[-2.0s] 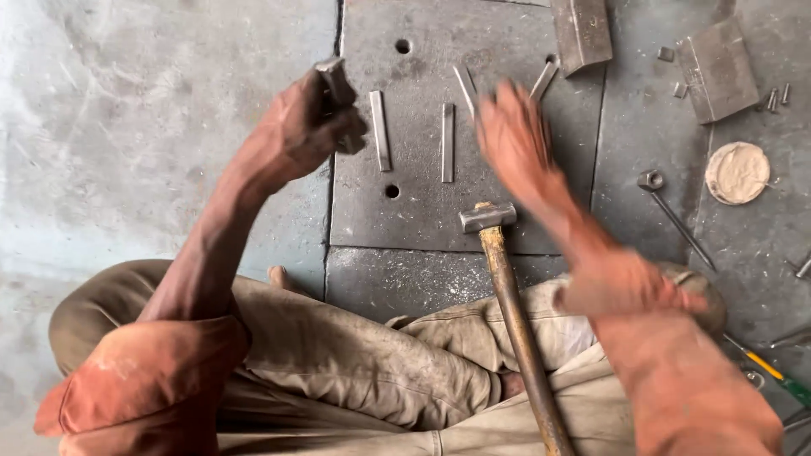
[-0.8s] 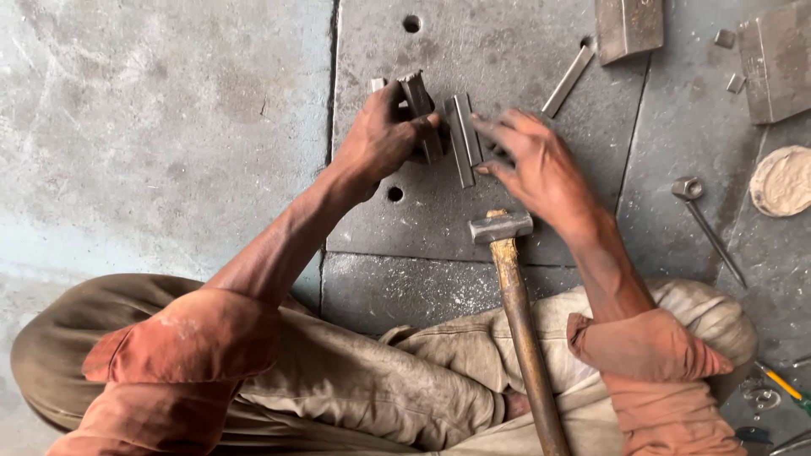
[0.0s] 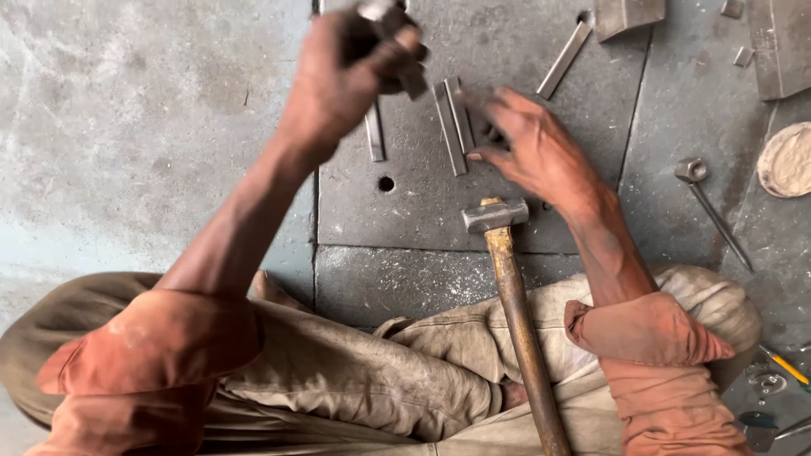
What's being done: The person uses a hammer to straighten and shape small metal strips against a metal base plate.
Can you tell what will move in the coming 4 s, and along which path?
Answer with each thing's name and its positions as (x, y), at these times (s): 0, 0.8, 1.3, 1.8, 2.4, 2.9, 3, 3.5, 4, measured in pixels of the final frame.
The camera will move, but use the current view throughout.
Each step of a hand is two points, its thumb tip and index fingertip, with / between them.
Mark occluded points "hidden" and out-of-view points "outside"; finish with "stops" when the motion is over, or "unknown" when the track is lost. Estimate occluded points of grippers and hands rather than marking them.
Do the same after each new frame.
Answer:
steel chisel: (398, 48) (373, 39) (366, 31) (362, 35) (373, 32) (386, 40) (397, 44) (444, 57) (443, 57)
short metal strip: (461, 115) (461, 115) (461, 115) (461, 123) (466, 131) (466, 132) (466, 132) (462, 131) (468, 122)
left hand: (415, 53)/(414, 53) (364, 9)/outside outside/(361, 6) outside/(355, 4) outside/(328, 37) (367, 16)/(377, 22) (374, 14)/(389, 20) (464, 65)/(444, 68) (455, 63)/(441, 54)
right hand: (472, 151)/(466, 95) (471, 157)/(465, 111) (473, 168)/(476, 63) (475, 169)/(457, 81) (479, 181)/(467, 92) (480, 179)/(466, 93) (478, 180)/(467, 90) (475, 175)/(476, 85) (476, 163)/(484, 86)

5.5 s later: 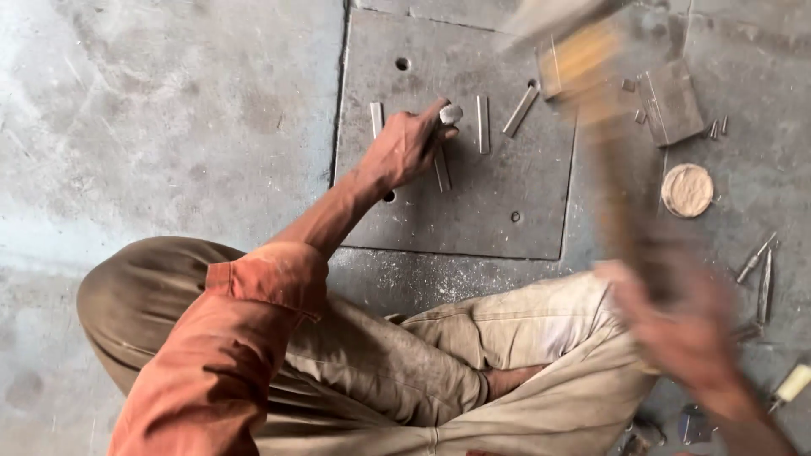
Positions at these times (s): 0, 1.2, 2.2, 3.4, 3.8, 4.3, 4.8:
wooden-handled hammer: (606, 158) (754, 283) (543, 261) (581, 163) (501, 317) stops
steel chisel: (446, 123) (455, 119) (442, 105) (466, 115) (400, 81) (338, 92) (392, 116)
flat metal strip: (441, 168) (441, 168) (441, 168) (441, 168) (441, 168) (441, 168) (412, 145)
left hand: (454, 124)/(449, 97) (460, 123)/(459, 102) (455, 110)/(447, 93) (458, 134)/(462, 104) (416, 83)/(405, 95) (344, 101)/(341, 97) (390, 130)/(375, 124)
right hand: (598, 274)/(612, 230) (715, 304)/(711, 285) (544, 336)/(552, 318) (632, 320)/(633, 289) (537, 385)/(540, 358) (454, 158)/(468, 138) (420, 183)/(425, 137)

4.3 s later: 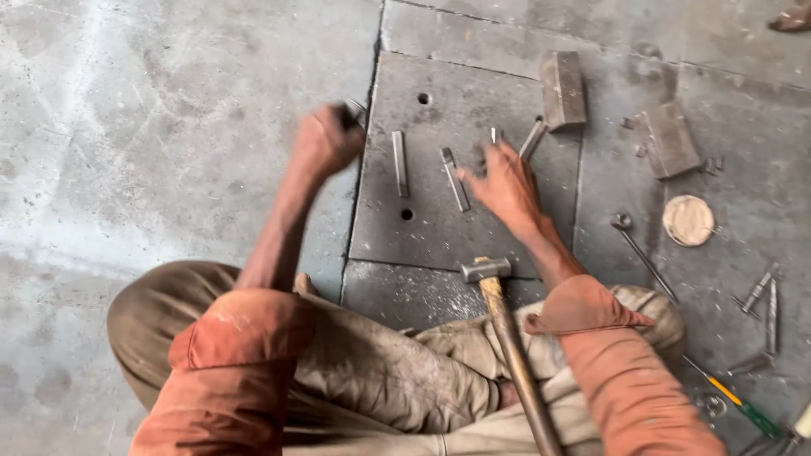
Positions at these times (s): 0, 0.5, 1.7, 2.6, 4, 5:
wooden-handled hammer: (506, 339) (506, 339) (506, 339) (506, 339) (590, 227) (538, 174)
steel chisel: (351, 117) (397, 132) (404, 141) (409, 124) (427, 147) (426, 114)
flat metal strip: (455, 179) (422, 168) (422, 157) (467, 144) stops
left hand: (357, 124)/(354, 120) (400, 150)/(385, 145) (410, 157)/(394, 148) (425, 146)/(418, 141) (429, 160)/(418, 149) (431, 130)/(419, 118)
right hand: (460, 177)/(474, 159) (428, 201)/(433, 157) (424, 205)/(425, 170) (509, 291)/(519, 250) (589, 330)/(585, 307) (694, 326)/(693, 301)

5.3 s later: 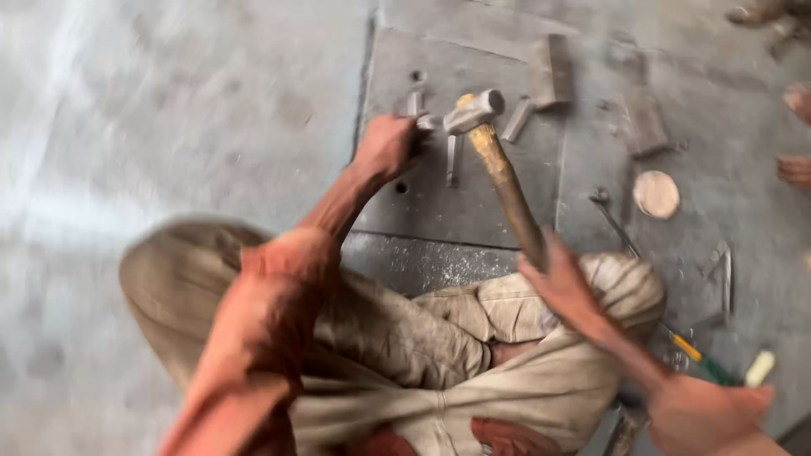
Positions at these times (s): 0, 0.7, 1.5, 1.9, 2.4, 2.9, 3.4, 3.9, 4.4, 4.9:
wooden-handled hammer: (504, 177) (493, 302) (474, 307) (474, 307) (474, 307) (474, 307) (473, 312) (511, 190) (511, 221) (563, 197)
steel chisel: (423, 127) (378, 122) (372, 120) stops
flat metal strip: (416, 104) (416, 104) (499, 46) (522, 14) outside outside (449, 88) (473, 116) (453, 126) (439, 125)
rectangular steel block: (549, 72) (549, 72) (549, 72) (549, 72) (549, 72) (446, 106) (439, 143) stops
left hand: (421, 151)/(419, 139) (393, 135)/(382, 133) (415, 143)/(421, 145) (457, 130)/(434, 155) (433, 107)/(429, 131) (397, 65)/(399, 79) (420, 129)/(389, 137) (418, 144)/(391, 169) (393, 134)/(371, 163) (404, 130)/(379, 156)
right hand: (517, 269)/(529, 243) (515, 362)/(516, 333) (450, 132)/(441, 144) (483, 137)/(472, 142) (521, 91)/(555, 80) (431, 157)/(443, 113) (488, 352)/(492, 311) (519, 220)/(526, 182) (514, 240)/(506, 207) (559, 263)/(580, 212)

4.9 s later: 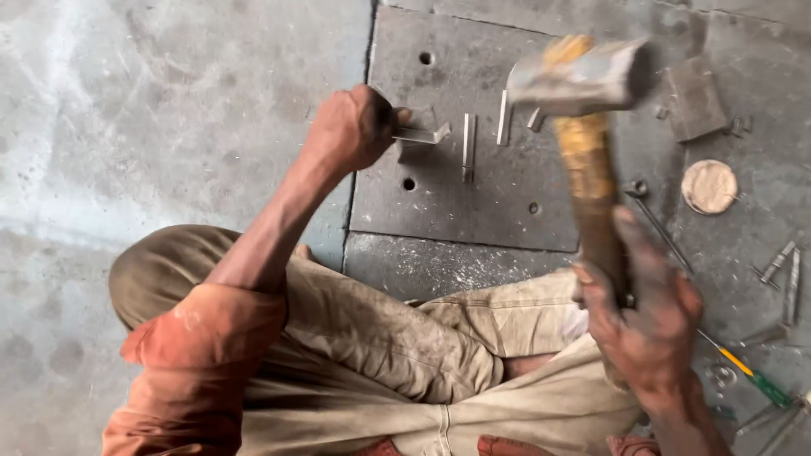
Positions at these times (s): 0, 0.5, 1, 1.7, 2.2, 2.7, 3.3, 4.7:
wooden-handled hammer: (596, 203) (552, 198) (570, 247) (537, 207) (446, 309) stops
flat metal strip: (418, 133) (419, 144) (425, 156) (414, 148) (469, 176) (497, 216) (511, 248) (525, 276)
left hand: (410, 107)/(382, 136) (414, 130)/(377, 150) (412, 148)/(396, 160) (395, 145)/(369, 159) (441, 177)/(427, 190) (482, 217)/(459, 236) (491, 248)/(497, 250) (489, 266)/(513, 260)
right hand: (586, 273)/(617, 217) (554, 233)/(552, 191) (561, 234)/(569, 190) (534, 258)/(548, 214) (534, 232)/(515, 219) (534, 206)/(513, 222) (539, 240)/(520, 236) (529, 232)/(527, 244)

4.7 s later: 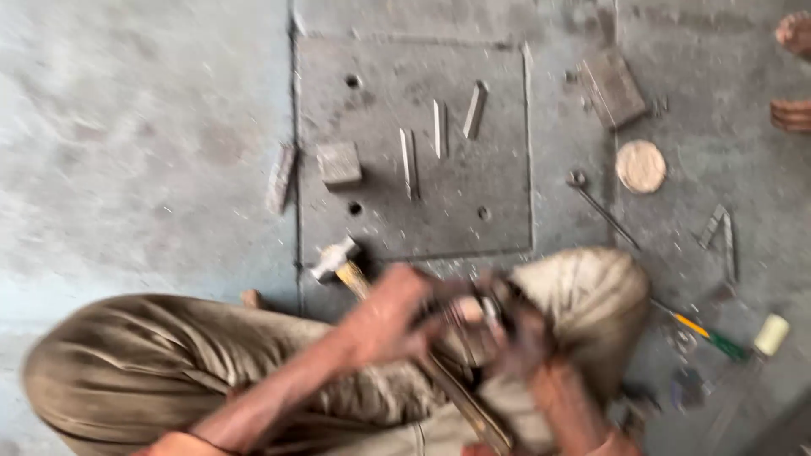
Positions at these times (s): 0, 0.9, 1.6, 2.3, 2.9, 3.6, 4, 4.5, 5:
wooden-handled hammer: (412, 348) (412, 348) (412, 348) (412, 348) (409, 336) (398, 196) (382, 207) (386, 207) (389, 190)
flat metal strip: (487, 309) (486, 271) (467, 260) (437, 236) (333, 177) (336, 197) (336, 180) stops
left hand: (448, 308)/(470, 298) (465, 284)/(461, 273) (458, 266)/(443, 271) (422, 244)/(431, 253) (327, 192)/(329, 208) (332, 207)/(336, 232) (334, 201)/(334, 220) (337, 199)/(339, 218) (330, 196)/(335, 216)
right hand: (484, 263)/(485, 274) (507, 263)/(502, 275) (483, 264)/(490, 265) (505, 263)/(505, 262) (398, 356)/(405, 303) (450, 220)/(421, 174) (446, 222)/(416, 186) (443, 223)/(407, 185) (453, 225)/(420, 182)

